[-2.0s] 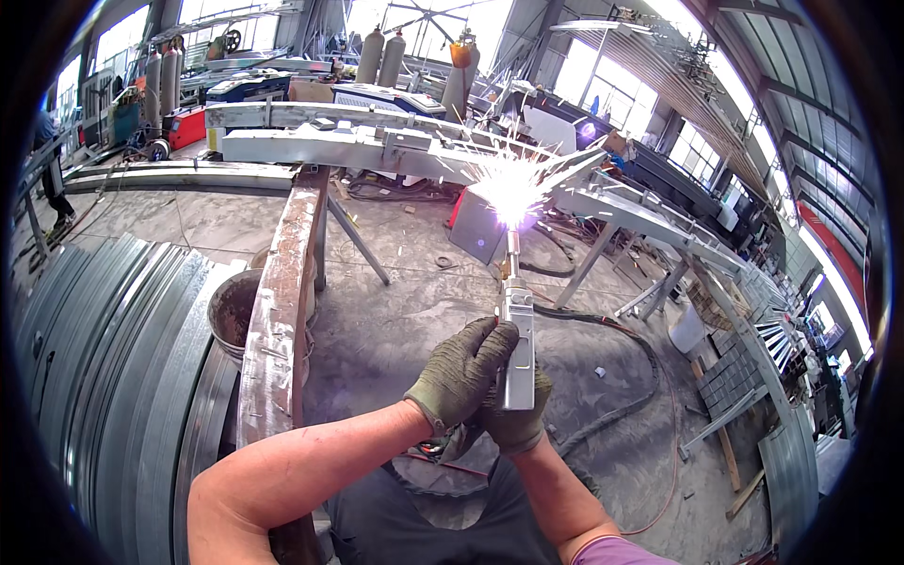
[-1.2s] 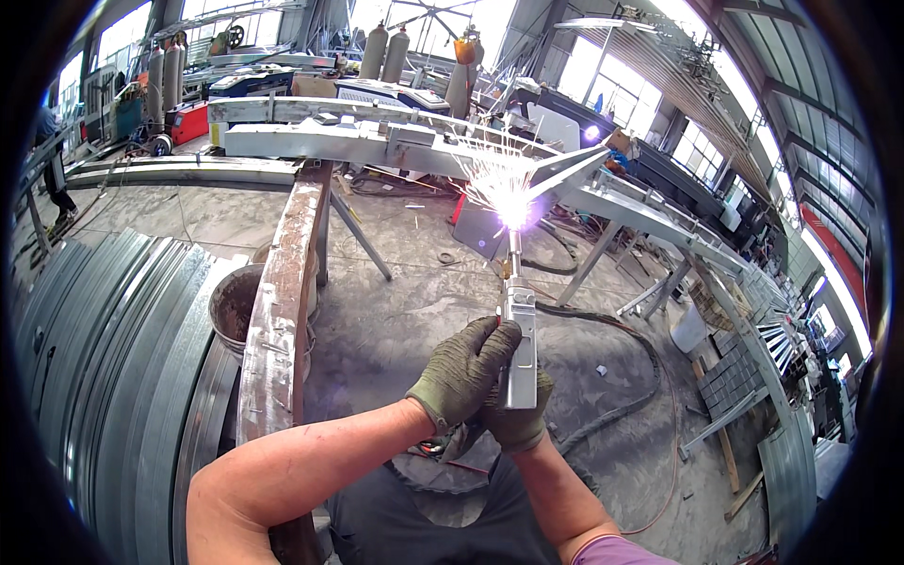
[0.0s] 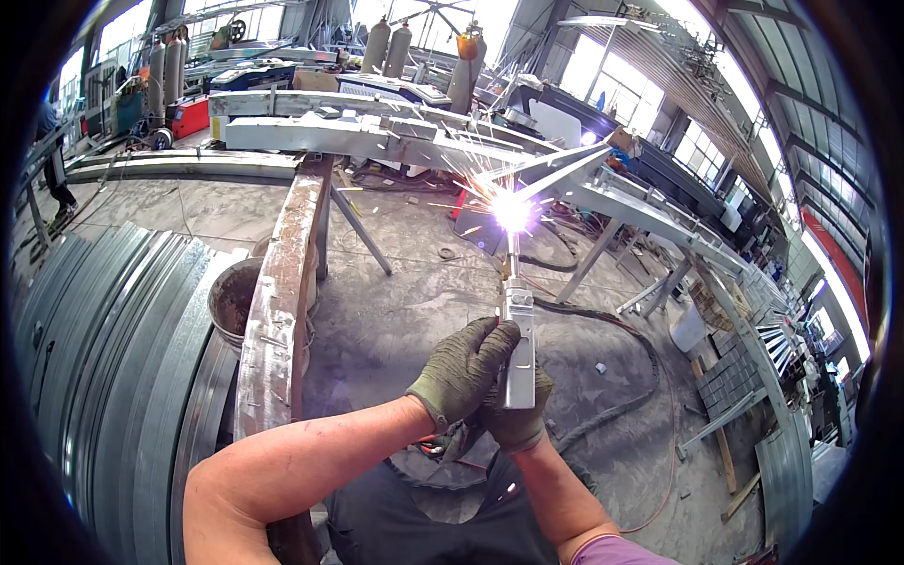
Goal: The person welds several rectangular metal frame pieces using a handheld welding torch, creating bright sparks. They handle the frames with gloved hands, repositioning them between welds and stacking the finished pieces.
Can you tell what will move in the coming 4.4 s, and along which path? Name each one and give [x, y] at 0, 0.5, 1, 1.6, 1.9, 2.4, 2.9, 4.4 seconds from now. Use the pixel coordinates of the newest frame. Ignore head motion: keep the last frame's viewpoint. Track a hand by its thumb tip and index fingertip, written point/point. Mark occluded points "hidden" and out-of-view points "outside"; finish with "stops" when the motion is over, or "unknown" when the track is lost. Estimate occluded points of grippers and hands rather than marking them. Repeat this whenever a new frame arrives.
left hand: [500, 345]/[509, 330] [500, 346]/[507, 334] [500, 345]/[506, 338] [501, 338]/[503, 344] [500, 337]/[503, 345] [499, 338]/[501, 350] [500, 342]/[500, 349] [496, 369]/[499, 353]
right hand: [480, 366]/[492, 355] [481, 372]/[490, 360] [479, 372]/[490, 358] [476, 378]/[488, 359] [476, 378]/[488, 363] [475, 379]/[485, 367] [475, 383]/[485, 370] [473, 390]/[482, 379]

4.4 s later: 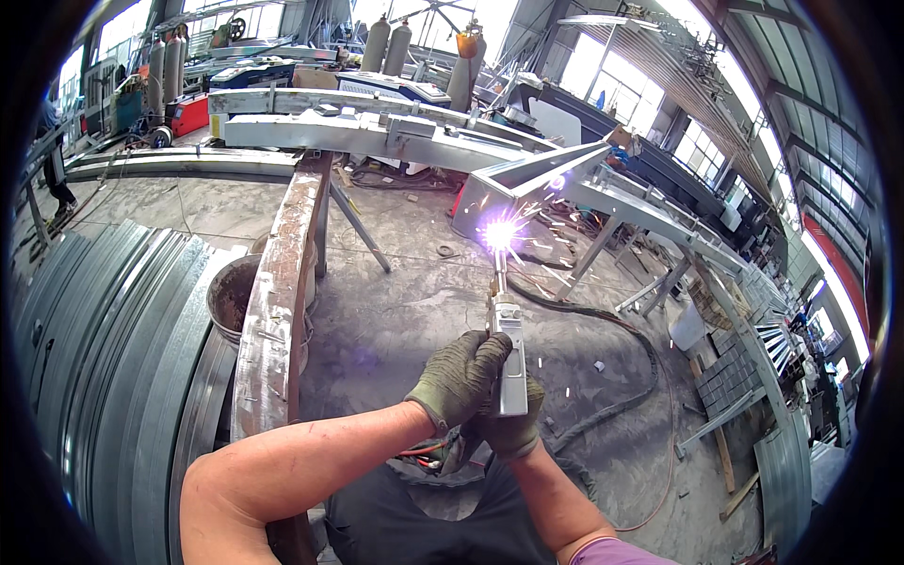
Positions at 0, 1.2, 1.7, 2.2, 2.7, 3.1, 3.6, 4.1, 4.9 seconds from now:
left hand: [492, 365]/[495, 348] [495, 344]/[493, 356] [496, 346]/[494, 358] [493, 351]/[492, 361] [489, 358]/[491, 360] [496, 357]/[496, 360] [519, 355]/[504, 364] [510, 343]/[492, 363] [493, 373]/[499, 343]

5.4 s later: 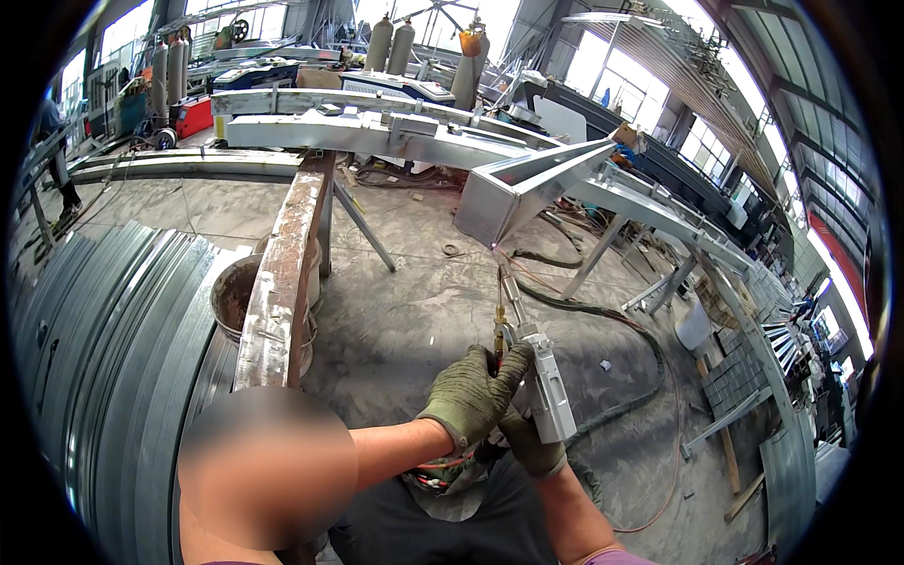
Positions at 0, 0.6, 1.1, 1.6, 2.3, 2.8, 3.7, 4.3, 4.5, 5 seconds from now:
silver handheld welding torch: [540, 367] [517, 357] stops
left hand: [525, 354]/[491, 374] [489, 368]/[507, 326] [486, 367]/[499, 322] [487, 366]/[491, 324] [491, 358]/[490, 330] [487, 374]/[497, 328] [487, 365]/[499, 321] [486, 367]/[497, 324] [491, 371]/[505, 329] [485, 368]/[501, 322]
right hand: [496, 401]/[494, 369] [476, 394]/[482, 388] [472, 393]/[478, 381] stops

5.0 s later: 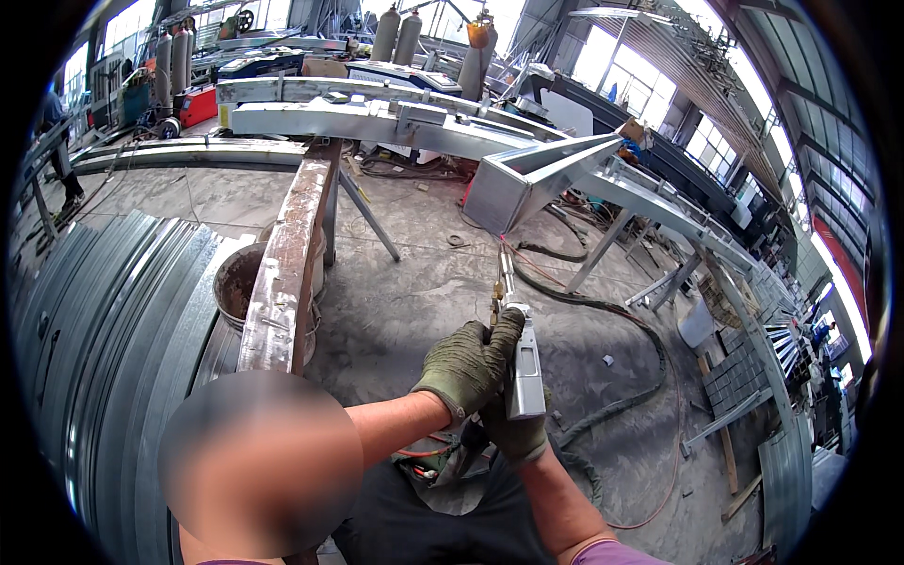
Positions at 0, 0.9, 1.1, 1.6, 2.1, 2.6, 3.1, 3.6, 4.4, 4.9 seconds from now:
silver handheld welding torch: [521, 346] [517, 344] [517, 344] [528, 354] [560, 364] [586, 373] [564, 380] [537, 327] [497, 337] [396, 405]
left hand: [492, 360]/[508, 313] [491, 347]/[501, 317] [491, 348]/[501, 315] [503, 345]/[498, 336] [526, 333]/[512, 354] [544, 347]/[552, 327] [541, 348]/[557, 344] [497, 414]/[478, 415] [495, 458]/[482, 460] [248, 426]/[258, 459]
right hand: [480, 384]/[488, 370] [476, 386]/[482, 379] [476, 388]/[482, 379] [484, 385]/[494, 370] [518, 409]/[519, 387] [573, 416]/[547, 407] [546, 400]/[530, 360] [516, 367]/[507, 355] [503, 383]/[499, 374] [417, 458]/[419, 433]

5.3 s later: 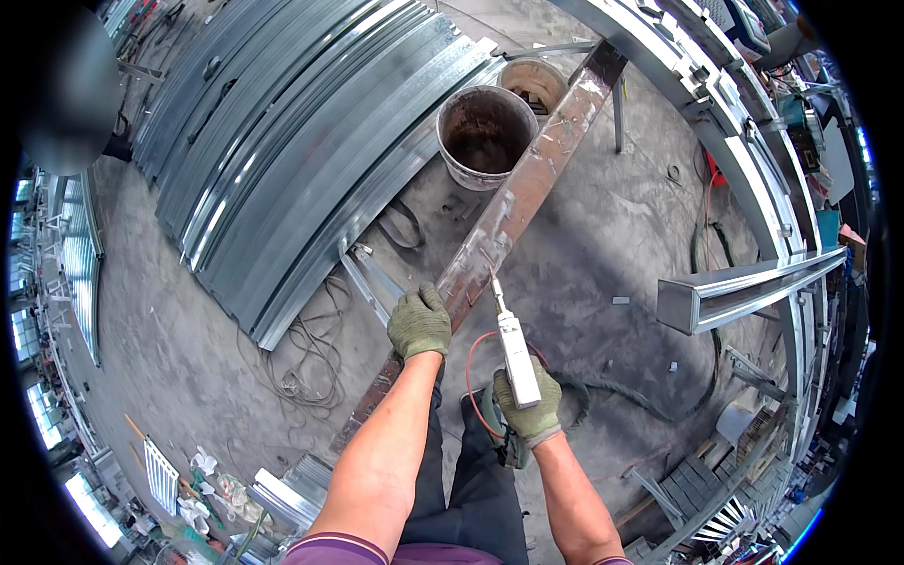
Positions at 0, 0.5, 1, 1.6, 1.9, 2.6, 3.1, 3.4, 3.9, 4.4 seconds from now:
silver handheld welding torch: [514, 347] [512, 348] [518, 355] [519, 355] [517, 356] [600, 439] outside outside [677, 563] [662, 495]
long rectangular metal frame: [763, 287] [763, 287] [763, 287] [763, 287] [763, 287] [763, 287] [763, 287] [763, 287] [763, 287] [806, 269]
left hand: [427, 287]/[419, 297] [428, 288]/[420, 297] [428, 289]/[421, 298] [429, 290]/[423, 296] [429, 290]/[421, 296] [414, 272]/[404, 276] [402, 378]/[388, 370] [419, 419]/[401, 413] [635, 362]/[615, 340] [768, 277]/[767, 247]
right hand: [499, 376]/[512, 368] [498, 378]/[509, 374] [496, 385]/[509, 379] [501, 385]/[512, 378] [499, 385]/[510, 377] [564, 462]/[574, 457] outside/[682, 564] outside outside [658, 490]/[657, 491]

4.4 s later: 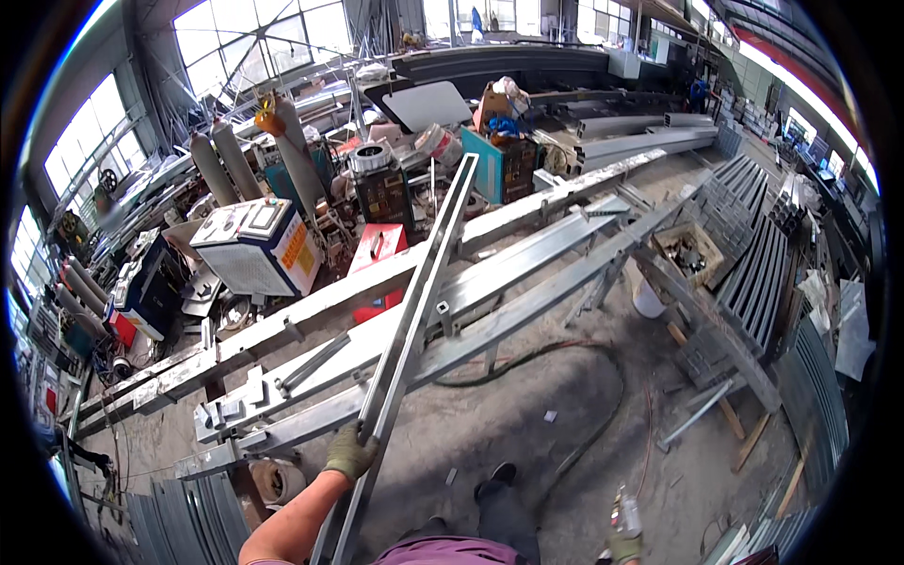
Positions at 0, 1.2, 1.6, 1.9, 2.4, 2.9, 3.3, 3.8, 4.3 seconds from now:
silver handheld welding torch: [626, 514] [583, 430] [582, 406] [583, 409] [584, 413] [580, 415] [586, 398] [589, 408] [593, 426]
long rectangular metal frame: [403, 346] [433, 284] [421, 275] [425, 279] [432, 276] [420, 279] [433, 283] [469, 294] [507, 308]
left hand: [376, 439]/[359, 422] [435, 318]/[410, 302] [415, 303]/[403, 301] [418, 311]/[401, 309] [440, 322]/[400, 300] [418, 320]/[397, 307] [422, 345]/[398, 324] [430, 354]/[407, 321] [431, 357]/[423, 314]
right hand: [611, 525]/[617, 520] [565, 441]/[574, 459] [561, 415]/[571, 435] [564, 417]/[577, 438] [562, 422]/[571, 443] [555, 426]/[567, 442] [570, 414]/[581, 418] [570, 422]/[577, 424] [572, 437]/[578, 441]

